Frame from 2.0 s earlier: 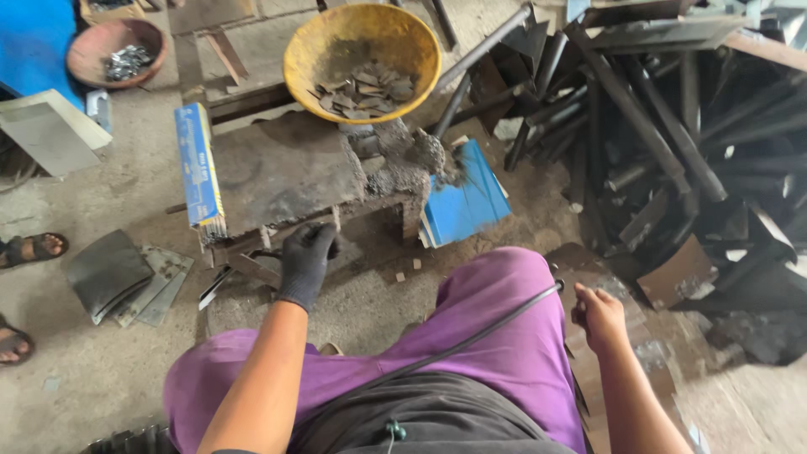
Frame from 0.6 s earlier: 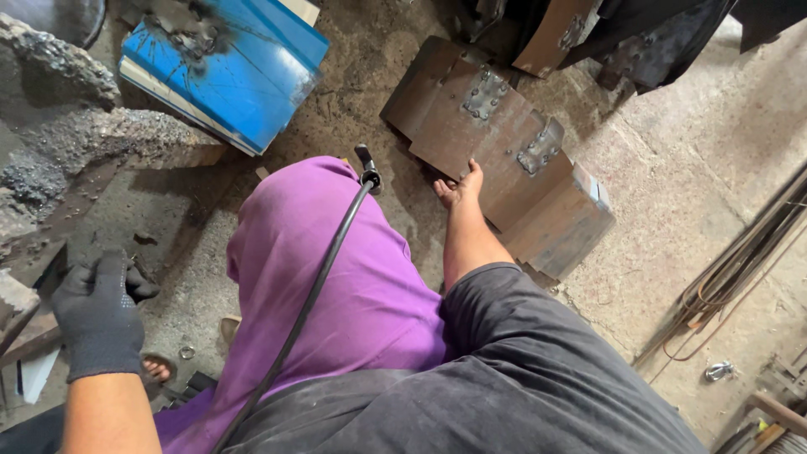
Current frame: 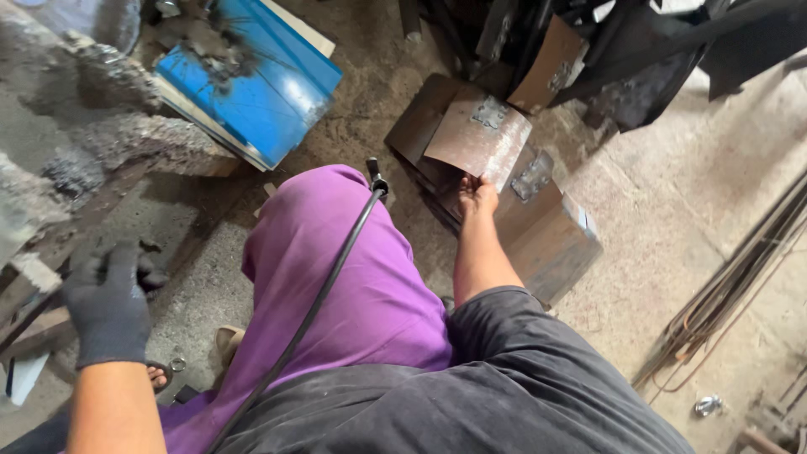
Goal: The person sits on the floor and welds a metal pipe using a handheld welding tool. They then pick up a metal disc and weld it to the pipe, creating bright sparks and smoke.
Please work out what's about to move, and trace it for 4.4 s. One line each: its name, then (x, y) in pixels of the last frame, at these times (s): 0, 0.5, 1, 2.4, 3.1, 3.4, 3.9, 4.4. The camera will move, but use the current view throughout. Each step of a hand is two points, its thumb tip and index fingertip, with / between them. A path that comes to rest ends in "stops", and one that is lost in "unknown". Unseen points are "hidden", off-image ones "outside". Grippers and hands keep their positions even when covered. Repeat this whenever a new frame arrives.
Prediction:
curved metal plate with bracket: (478, 139) (455, 89) (185, 145) outside outside outside stops
left hand: (130, 243)/(139, 257) (133, 247)/(147, 258) (92, 242)/(125, 208) outside (29, 339)/outside (50, 441)/(71, 436) outside outside
right hand: (487, 168)/(482, 166) (492, 93)/(485, 82) (332, 194)/(323, 183) (253, 239)/(250, 231) (254, 238)/(252, 228) (195, 234)/(192, 225) outside outside

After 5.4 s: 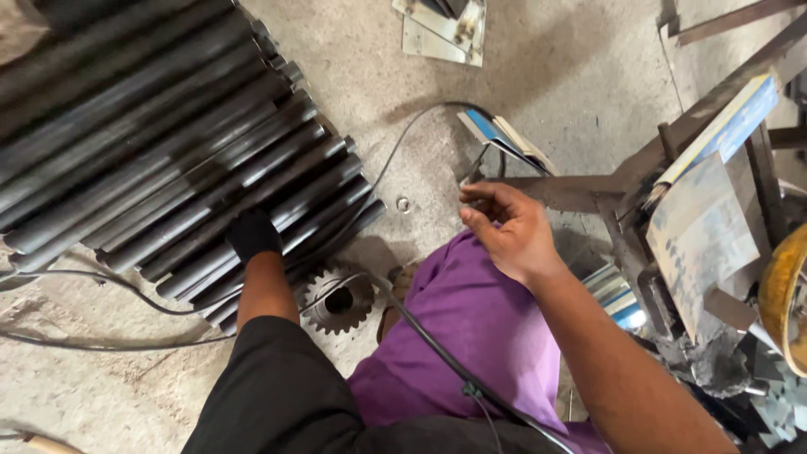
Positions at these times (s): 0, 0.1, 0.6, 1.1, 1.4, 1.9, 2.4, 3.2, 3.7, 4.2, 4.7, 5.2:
dark steel pipe: (252, 212) (254, 212) (394, 197) (690, 123) (782, 257) outside outside (705, 221) (705, 241) (718, 200) (715, 217) (704, 232)
welding electrode holder with cable: hidden hidden hidden hidden hidden hidden outside outside (703, 420) outside outside outside
left hand: (258, 216)/(260, 218) (264, 220)/(263, 223) (392, 212)/(384, 195) (645, 169)/(640, 165) (736, 300)/(744, 273) outside (798, 295)/(783, 213) (717, 280)/(705, 228) (727, 295)/(709, 245) (724, 277)/(715, 208) (702, 293)/(704, 206) (701, 296)/(699, 209)
right hand: (465, 216)/(466, 195) (469, 217)/(470, 199) (532, 245)/(534, 232) (639, 429)/(645, 417) outside outside outside outside (708, 453)/(704, 413) outside outside outside

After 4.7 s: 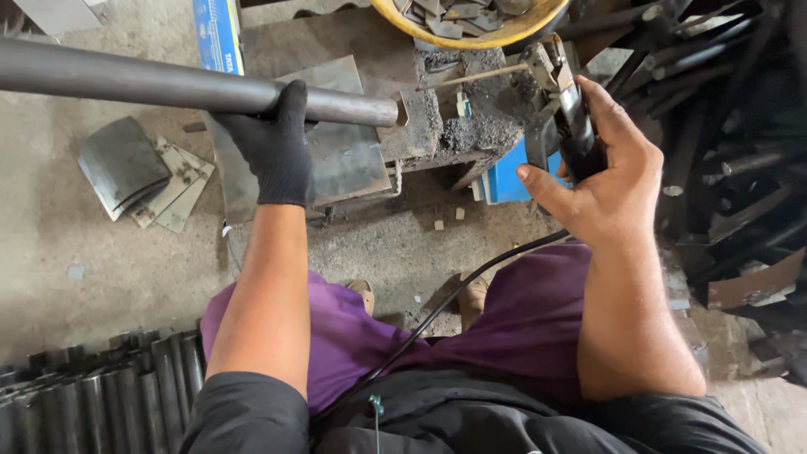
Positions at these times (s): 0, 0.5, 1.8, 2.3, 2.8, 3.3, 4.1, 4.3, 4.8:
dark steel pipe: (202, 88) (231, 88) (241, 91) (254, 91) (253, 91) (272, 94) stops
welding electrode holder with cable: (565, 120) (553, 130) (552, 133) (548, 135) (550, 134) (542, 134) (546, 136) (542, 136) (530, 143)
left hand: (299, 93)/(207, 84) (308, 90)/(216, 83) (323, 92)/(230, 83) (323, 91)/(233, 76) (323, 91)/(234, 77) (322, 84)/(238, 76) (319, 85)/(229, 79) (319, 83)/(229, 78) (320, 85)/(225, 87)
right hand: (521, 167)/(578, 83) (508, 175)/(561, 91) (505, 176)/(562, 93) (503, 178)/(559, 96) (505, 179)/(558, 102) (498, 178)/(552, 98) (503, 181)/(556, 105) (499, 181)/(550, 105) (487, 187)/(541, 113)

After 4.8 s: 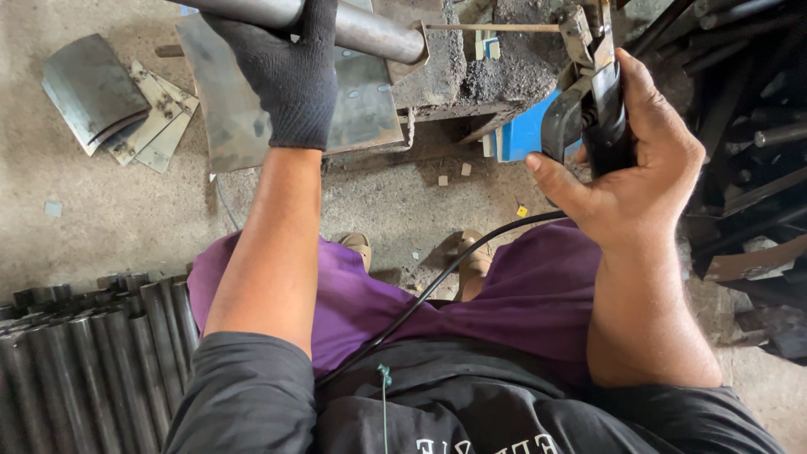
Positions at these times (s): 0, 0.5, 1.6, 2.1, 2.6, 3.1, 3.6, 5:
dark steel pipe: (265, 8) (264, 10) (276, 14) (275, 11) (275, 10) (279, 10) (282, 11) (349, 22)
welding electrode holder with cable: (593, 98) (591, 99) (564, 111) (563, 109) (564, 107) (566, 106) (567, 104) (635, 95)
right hand: (530, 150)/(613, 59) (528, 157)/(608, 57) (511, 167)/(588, 75) (509, 165)/(583, 76) (510, 165)/(585, 73) (508, 165)/(590, 64) (512, 165)/(586, 68) (543, 133)/(649, 44)

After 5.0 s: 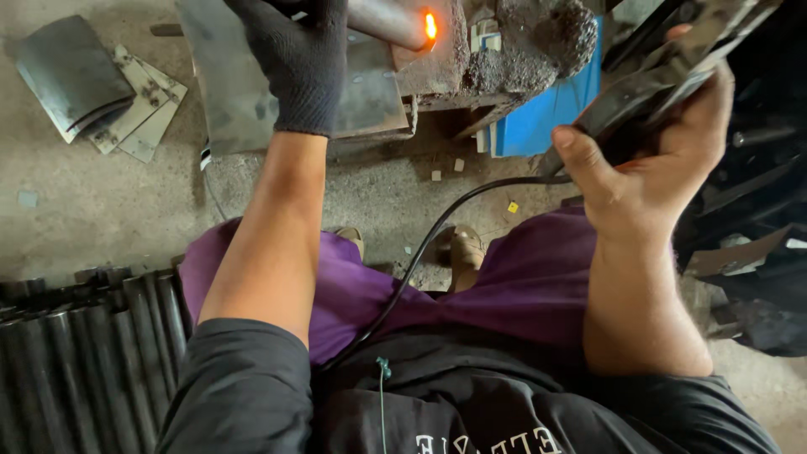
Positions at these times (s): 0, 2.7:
welding electrode holder with cable: (649, 95) (455, 189)
right hand: (558, 128)/(663, 47) (428, 213)/(452, 160)

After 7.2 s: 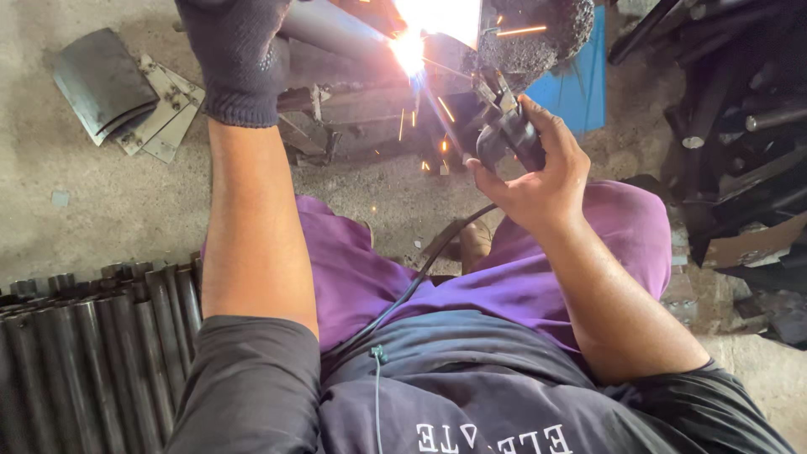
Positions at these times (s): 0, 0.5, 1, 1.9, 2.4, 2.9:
curved metal plate with bracket: hidden hidden hidden (580, 154) (453, 194) (388, 147)
dark steel pipe: hidden hidden hidden (277, 116) (457, 107) (407, 179)
welding electrode holder with cable: (507, 126) (506, 127) (653, 140) (695, 251) hidden hidden
right hand: (473, 161)/(526, 99) (471, 162)/(521, 102) (672, 125)/(692, 78) (724, 238)/(723, 257) (683, 64)/(678, 69) (524, 113)/(531, 96)

